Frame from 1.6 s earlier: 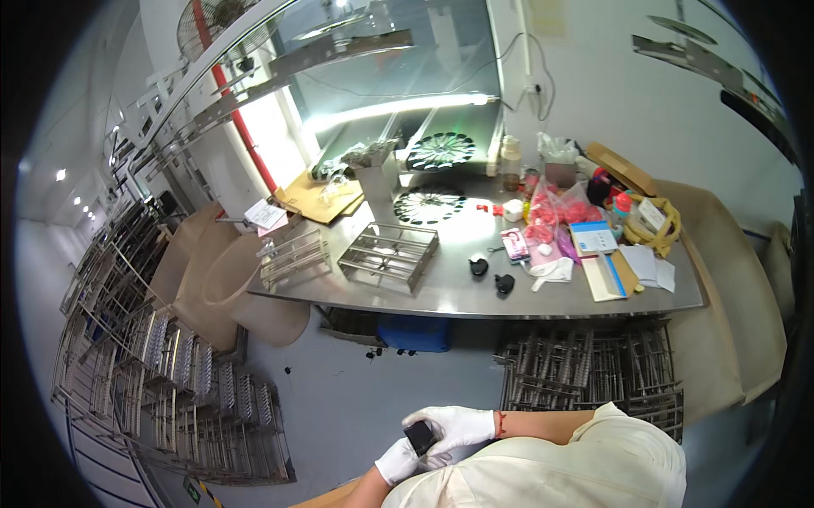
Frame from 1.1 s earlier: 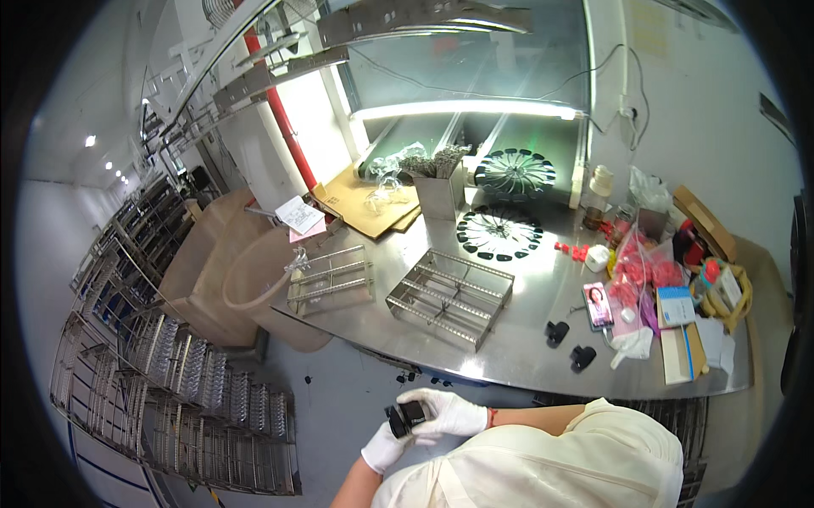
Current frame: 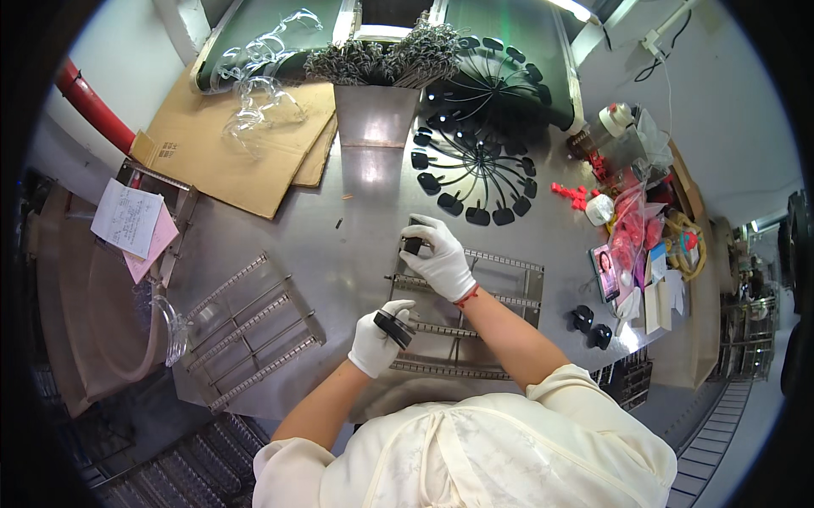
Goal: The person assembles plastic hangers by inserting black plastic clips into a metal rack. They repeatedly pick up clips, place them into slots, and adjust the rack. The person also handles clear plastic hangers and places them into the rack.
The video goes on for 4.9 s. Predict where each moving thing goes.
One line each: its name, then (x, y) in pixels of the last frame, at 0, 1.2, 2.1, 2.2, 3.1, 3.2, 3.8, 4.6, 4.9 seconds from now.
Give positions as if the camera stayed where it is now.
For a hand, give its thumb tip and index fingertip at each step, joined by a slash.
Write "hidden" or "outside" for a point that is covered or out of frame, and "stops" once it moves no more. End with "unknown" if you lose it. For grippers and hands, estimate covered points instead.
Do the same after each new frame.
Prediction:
stack of black lenses: (412, 245) (507, 247) (556, 260) (538, 256) (551, 263) (557, 265) (553, 263) (579, 272) (584, 270)
stack of black lenses: (393, 329) (379, 319) hidden hidden hidden hidden hidden hidden hidden
left hand: (407, 314)/(412, 306) (400, 305)/(406, 301) (456, 286)/(468, 230) (451, 286)/(463, 230) (449, 282)/(458, 231) unknown
right hand: (406, 254)/(405, 232) (479, 276)/(485, 234) (506, 274)/(518, 242) (492, 264)/(501, 240) (510, 280)/(513, 257) (510, 278)/(517, 256) (516, 285)/(516, 262) (533, 279)/(542, 246) (538, 279)/(546, 244)

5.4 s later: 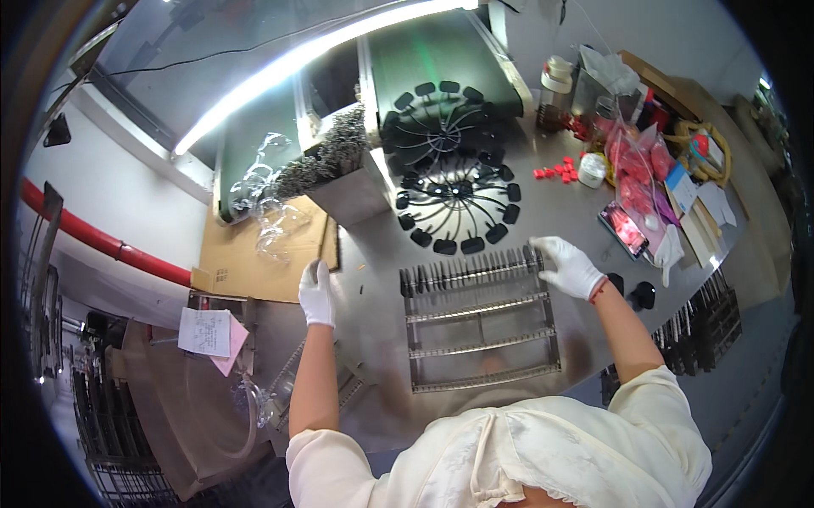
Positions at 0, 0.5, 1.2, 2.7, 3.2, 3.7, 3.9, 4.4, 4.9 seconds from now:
slotted metal rack: (480, 324) (480, 321) (488, 335) (503, 352) (497, 347) (481, 326) (474, 319) (470, 328) (477, 332)
thin metal retaining rod: hidden (307, 158) (182, 272) (391, 299) hidden hidden hidden hidden hidden
left hand: (323, 263)/(317, 258) (321, 170)/(318, 165) (184, 260)/(184, 251) (375, 292)/(386, 294) (419, 288)/(429, 305) (395, 277)/(404, 282) (395, 279)/(401, 278) (397, 300)/(393, 279) (401, 289)/(390, 256)
right hand: (542, 279)/(534, 241) (507, 390)/(514, 377) (508, 398)/(520, 389) (529, 406)/(543, 401) (525, 405)/(533, 403) (506, 391)/(515, 386) (495, 379)/(509, 370) (520, 259)/(518, 242) (517, 250)/(518, 243)

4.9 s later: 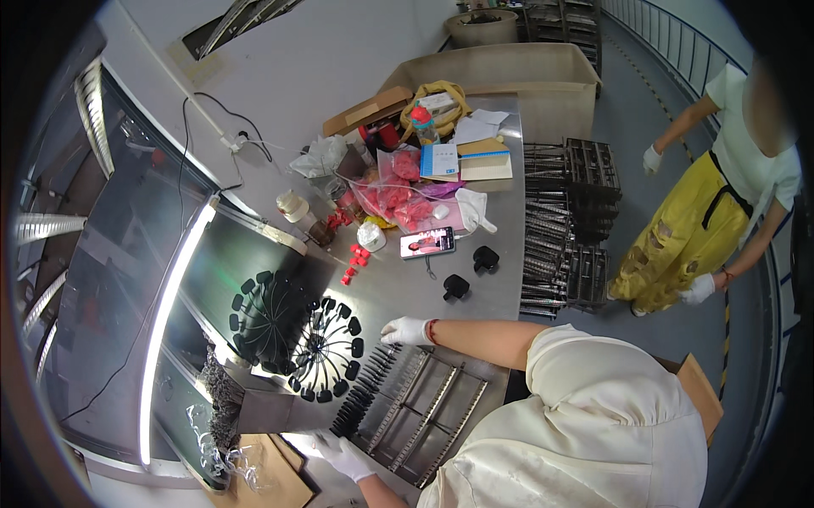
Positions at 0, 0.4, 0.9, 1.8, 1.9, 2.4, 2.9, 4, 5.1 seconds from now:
bunch of black lens wheels: (323, 348) (323, 348) (323, 348) (323, 348) (323, 348) (323, 348) (295, 338) (349, 358) (404, 394)
left hand: (346, 438)/(319, 426) (399, 385)/(368, 365) (345, 446)/(316, 442) (352, 390)/(349, 401) (355, 392)/(349, 401) (361, 389)/(359, 407) (365, 390)/(361, 405) (352, 396)/(346, 402) outside
right hand: (379, 342)/(381, 334) (381, 339)/(382, 334) (387, 343)/(380, 336) (378, 348)/(379, 341) (380, 348)/(380, 341) (327, 338)/(328, 333) (298, 329)/(300, 329) (369, 375)/(366, 370) (355, 494)/(351, 492)

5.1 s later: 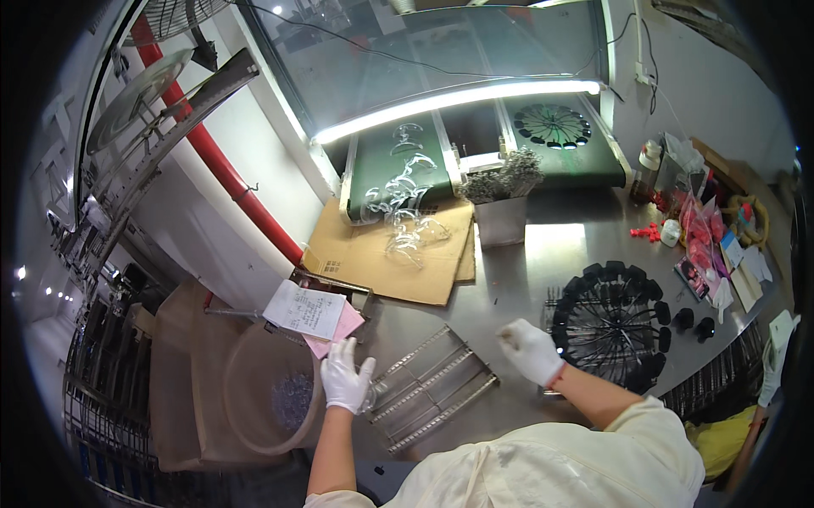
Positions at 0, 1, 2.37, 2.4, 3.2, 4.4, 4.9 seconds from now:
clear plastic lens molding: (412, 163) (410, 168) (294, 372) (293, 371) (249, 363) hidden hidden
clear plastic lens molding: hidden hidden (376, 220) (376, 220) (376, 220) (395, 208) (380, 240)
left hand: (374, 361)/(353, 339) (389, 385)/(376, 364) (312, 392)/(318, 395) (312, 391)/(318, 394) (251, 373)/(266, 365) (406, 377)/(395, 354) (379, 355)/(360, 330)
right hand: (505, 339)/(505, 334) (404, 182)/(415, 165) (378, 368)/(395, 373) (378, 367)/(395, 372) (392, 357)/(400, 358) (428, 223)/(420, 216) (416, 253)/(407, 253)

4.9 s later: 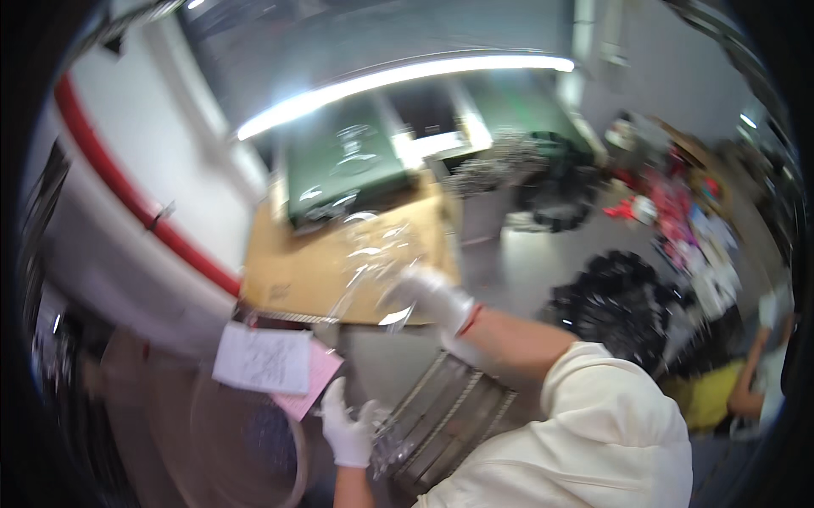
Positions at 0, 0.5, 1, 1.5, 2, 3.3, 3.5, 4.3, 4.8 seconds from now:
clear plastic lens molding: (375, 279) (382, 442) (324, 464) (278, 473) hidden hidden hidden hidden hidden
clear plastic lens molding: hidden hidden (394, 253) (394, 253) (394, 253) (343, 412) (335, 416) (212, 469) hidden
left hand: (375, 405)/(343, 380) (329, 427)/(330, 420) (325, 447)/(328, 444) (268, 441)/(289, 433) (324, 404)/(300, 381) (340, 419)/(351, 422) (334, 429)/(341, 430) (221, 445)/(234, 426) (425, 393)/(391, 349)
right hand: (396, 273)/(382, 273) (406, 398)/(405, 388) (382, 397)/(398, 395) (388, 388)/(394, 382) (385, 387)/(403, 381) (414, 375)/(415, 374) (402, 379)/(413, 381) (414, 359)/(420, 360) (381, 327)/(399, 321)

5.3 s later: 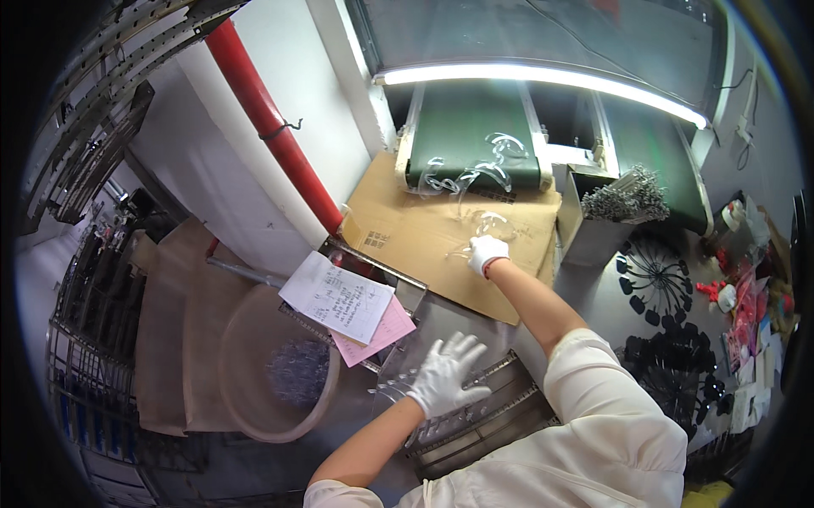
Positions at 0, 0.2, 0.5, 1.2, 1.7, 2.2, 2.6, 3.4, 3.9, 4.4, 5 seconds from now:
clear plastic lens molding: (481, 237) (468, 268) (455, 363) (427, 356) (230, 378) hidden hidden hidden hidden hidden hidden
clear plastic lens molding: (499, 159) (499, 159) (499, 159) (499, 159) (499, 159) (499, 159) (500, 174) (501, 175) (500, 350) (429, 390) (466, 487)
left hand: (486, 388)/(478, 342) (441, 351)/(420, 330) (455, 363)/(455, 357) (431, 385)/(434, 382) (247, 349)/(270, 333) (497, 380)/(490, 329) (503, 396)/(504, 350) (429, 378)/(417, 350) (457, 347)/(457, 339) (396, 375)/(399, 376) (384, 403)/(402, 409)
right hand: (469, 253)/(473, 246) (494, 270)/(476, 272) (489, 359)/(481, 353) (475, 335)/(488, 350) (505, 340)/(508, 346) (487, 273)/(498, 273) (471, 198)/(492, 170) (484, 181)/(509, 168) (494, 333)/(475, 334) (497, 339)/(501, 351) (458, 417)/(465, 406)

